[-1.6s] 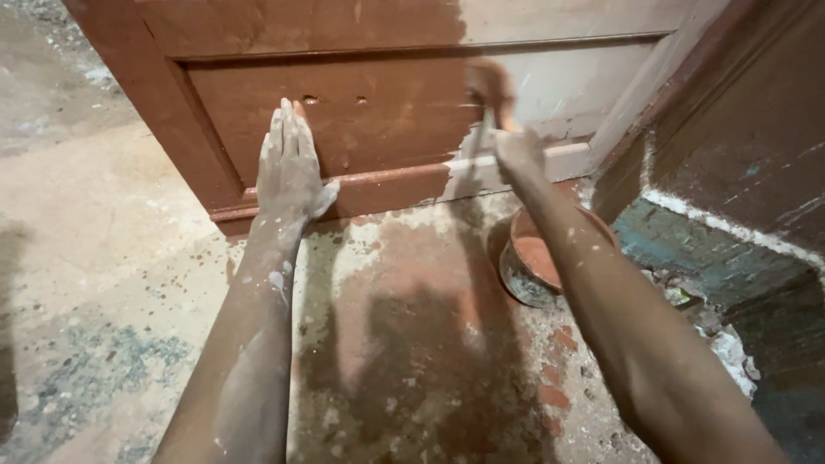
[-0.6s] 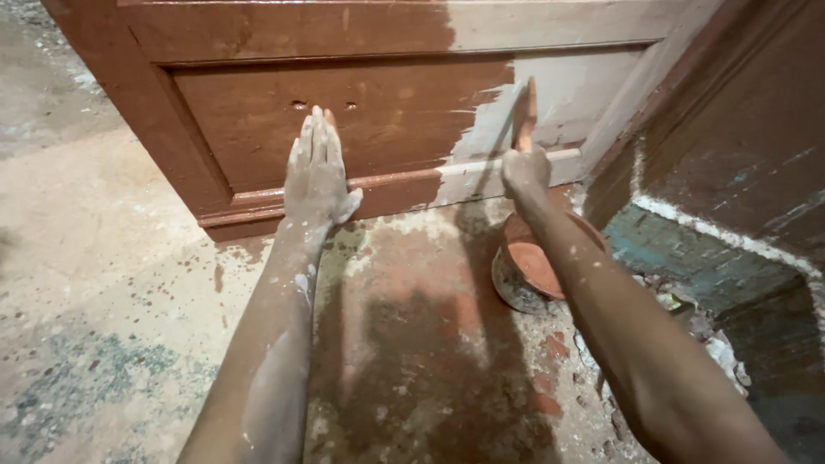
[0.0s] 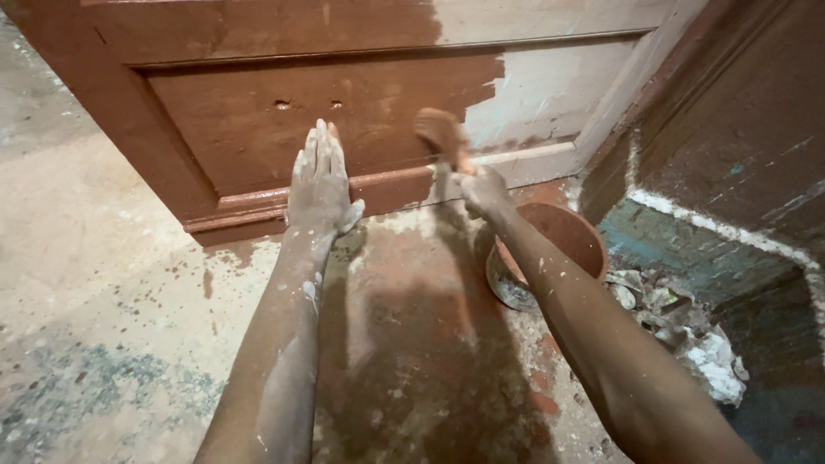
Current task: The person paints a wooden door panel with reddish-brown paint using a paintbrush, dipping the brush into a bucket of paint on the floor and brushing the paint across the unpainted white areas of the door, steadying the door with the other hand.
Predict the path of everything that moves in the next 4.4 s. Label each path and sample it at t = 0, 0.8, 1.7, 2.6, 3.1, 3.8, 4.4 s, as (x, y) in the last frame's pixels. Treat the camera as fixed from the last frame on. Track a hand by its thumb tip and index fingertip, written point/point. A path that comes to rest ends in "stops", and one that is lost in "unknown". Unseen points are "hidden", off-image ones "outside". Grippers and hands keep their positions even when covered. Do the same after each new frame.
paintbrush with orange handle: (449, 142) (427, 173) (480, 173) (493, 93) (456, 185) (428, 192) (487, 176)
left hand: (363, 205)/(328, 131) (351, 205)/(331, 155) (355, 223)/(310, 149) (407, 210)/(376, 137) (381, 179)/(374, 124) (379, 215)/(364, 160) (355, 231)/(339, 173)
right hand: (452, 173)/(455, 179) (433, 206)/(434, 183) (476, 204)/(481, 192) (490, 128)/(510, 125) (457, 205)/(465, 211) (435, 207)/(444, 201) (484, 185)/(477, 193)

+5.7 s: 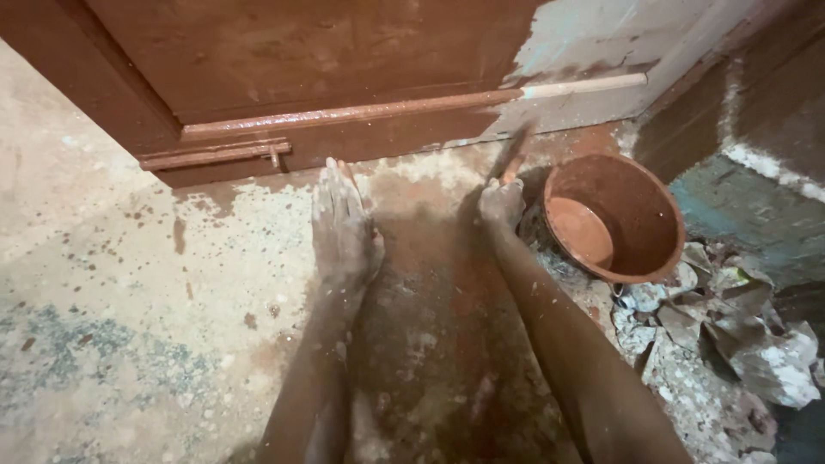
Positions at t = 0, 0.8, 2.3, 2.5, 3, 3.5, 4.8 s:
paintbrush with orange handle: (514, 155) (515, 156) outside outside outside outside outside
left hand: (358, 223)/(337, 167) (366, 217)/(321, 165) (294, 107)/outside (297, 115)/outside (317, 62)/outside (372, 38)/outside (375, 39)/outside
right hand: (489, 179)/(497, 181) (493, 182)/(499, 187) (494, 55)/(499, 58) (505, 44)/(517, 40) (397, 8)/outside outside outside

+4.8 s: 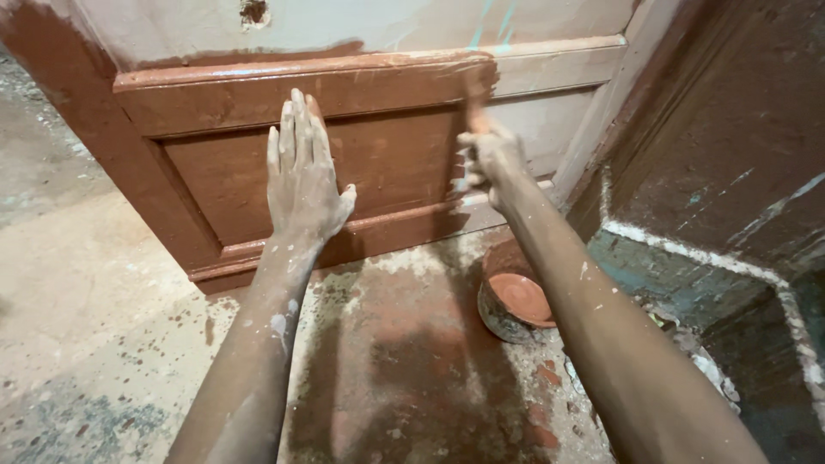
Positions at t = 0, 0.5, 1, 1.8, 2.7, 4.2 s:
paintbrush with orange handle: (476, 103) (484, 99) (354, 120) (403, 95) (456, 166) (499, 141)
left hand: (352, 189)/(306, 102) (341, 185)/(292, 96) (317, 182)/(253, 91) (338, 181)/(282, 89) (362, 186)/(319, 96) (381, 176)/(338, 85)
right hand: (469, 138)/(469, 126) (485, 110)/(477, 125) (388, 158)/(374, 138) (419, 155)/(415, 114) (471, 172)/(472, 182) (505, 151)/(503, 166)

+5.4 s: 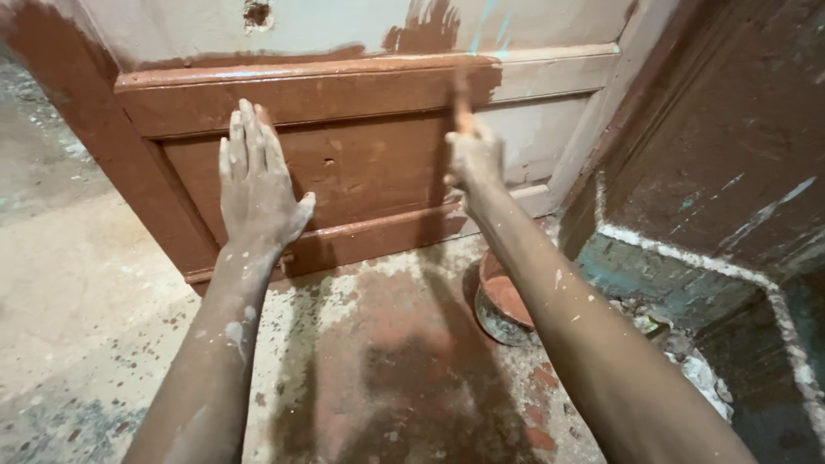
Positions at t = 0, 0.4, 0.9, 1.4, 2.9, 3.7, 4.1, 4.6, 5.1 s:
paintbrush with orange handle: (463, 103) (318, 118) (453, 112) (372, 111) (235, 119) (387, 99) (340, 94) (516, 54) (416, 74)
left hand: (313, 197)/(253, 110) (296, 197)/(233, 116) (298, 198)/(235, 115) (285, 201)/(216, 119) (262, 208)/(182, 128) (281, 199)/(210, 121) (271, 203)/(200, 123) (307, 170)/(241, 81) (281, 166)/(201, 77)
right hand: (449, 136)/(450, 123) (353, 161)/(349, 130) (449, 145)/(452, 121) (383, 148)/(382, 126) (260, 168)/(259, 140) (379, 145)/(377, 130) (357, 116)/(366, 114) (519, 75)/(523, 81) (425, 70)/(421, 71)

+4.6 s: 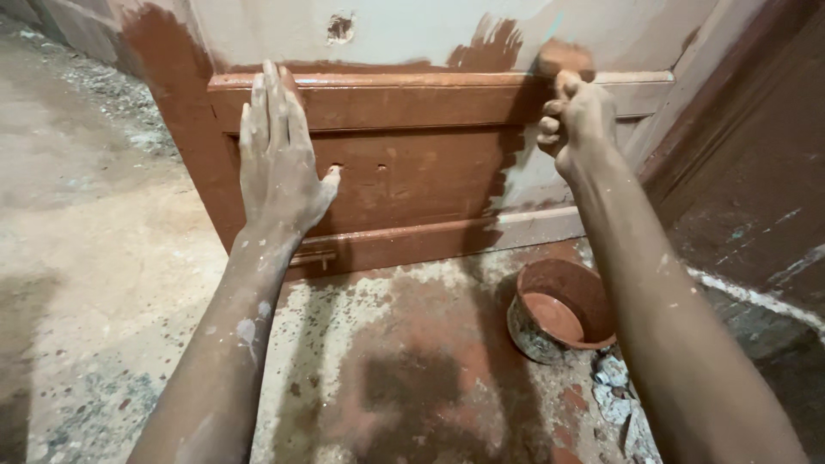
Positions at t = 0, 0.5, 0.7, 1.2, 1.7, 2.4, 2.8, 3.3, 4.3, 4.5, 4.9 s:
paintbrush with orange handle: (566, 64) (459, 80) (347, 74) (445, 70) (420, 96) (539, 124) (309, 141) (521, 119) (580, 117) (456, 126) (451, 133)
left hand: (338, 171)/(281, 76) (313, 166)/(242, 71) (292, 166)/(212, 73) (301, 182)/(231, 95) (282, 206)/(216, 124) (344, 209)/(294, 125) (335, 215)/(282, 133) (338, 217)/(292, 132) (360, 230)/(341, 150) (364, 228)/(344, 148) (389, 231)/(379, 151)
right hand: (568, 87)/(572, 92) (469, 77)/(464, 77) (342, 84)/(333, 86) (483, 58)/(467, 57) (393, 142)/(398, 139) (509, 150)/(514, 150) (342, 194)/(325, 156) (496, 144)/(493, 148) (558, 147)/(549, 142) (442, 171)/(444, 142) (472, 176)/(462, 143)

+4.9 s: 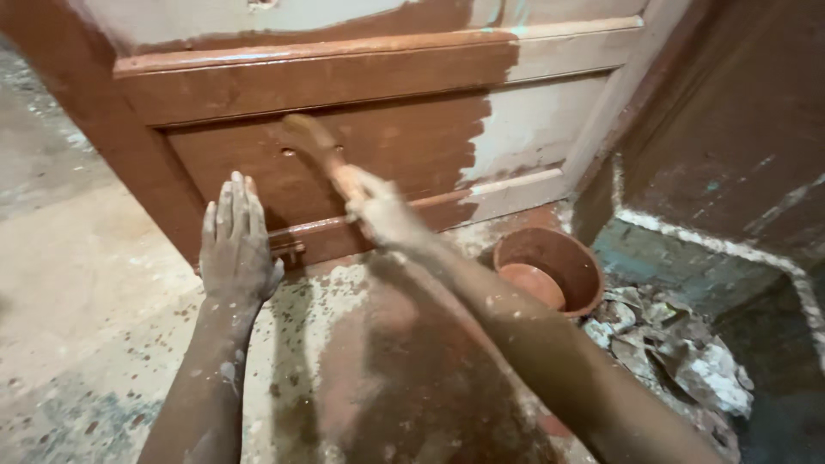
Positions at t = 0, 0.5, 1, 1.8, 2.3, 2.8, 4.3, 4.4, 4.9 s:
paintbrush with orange handle: (325, 152) (427, 126) (352, 118) (199, 138) (187, 172) (395, 132) (229, 172) (316, 147) (220, 179)
left hand: (276, 260)/(243, 181) (246, 239)/(184, 164) (232, 221)/(156, 134) (162, 246)/(58, 165) (193, 250)/(99, 171) (197, 243)/(106, 156) (194, 263)/(113, 177) stops
right hand: (352, 197)/(341, 160) (415, 168)/(424, 140) (343, 175)/(344, 152) (194, 189)/(192, 171) (197, 233)/(206, 180) (350, 168)/(370, 144) (247, 210)/(257, 183) (317, 190)/(327, 180) (225, 223)/(238, 192)

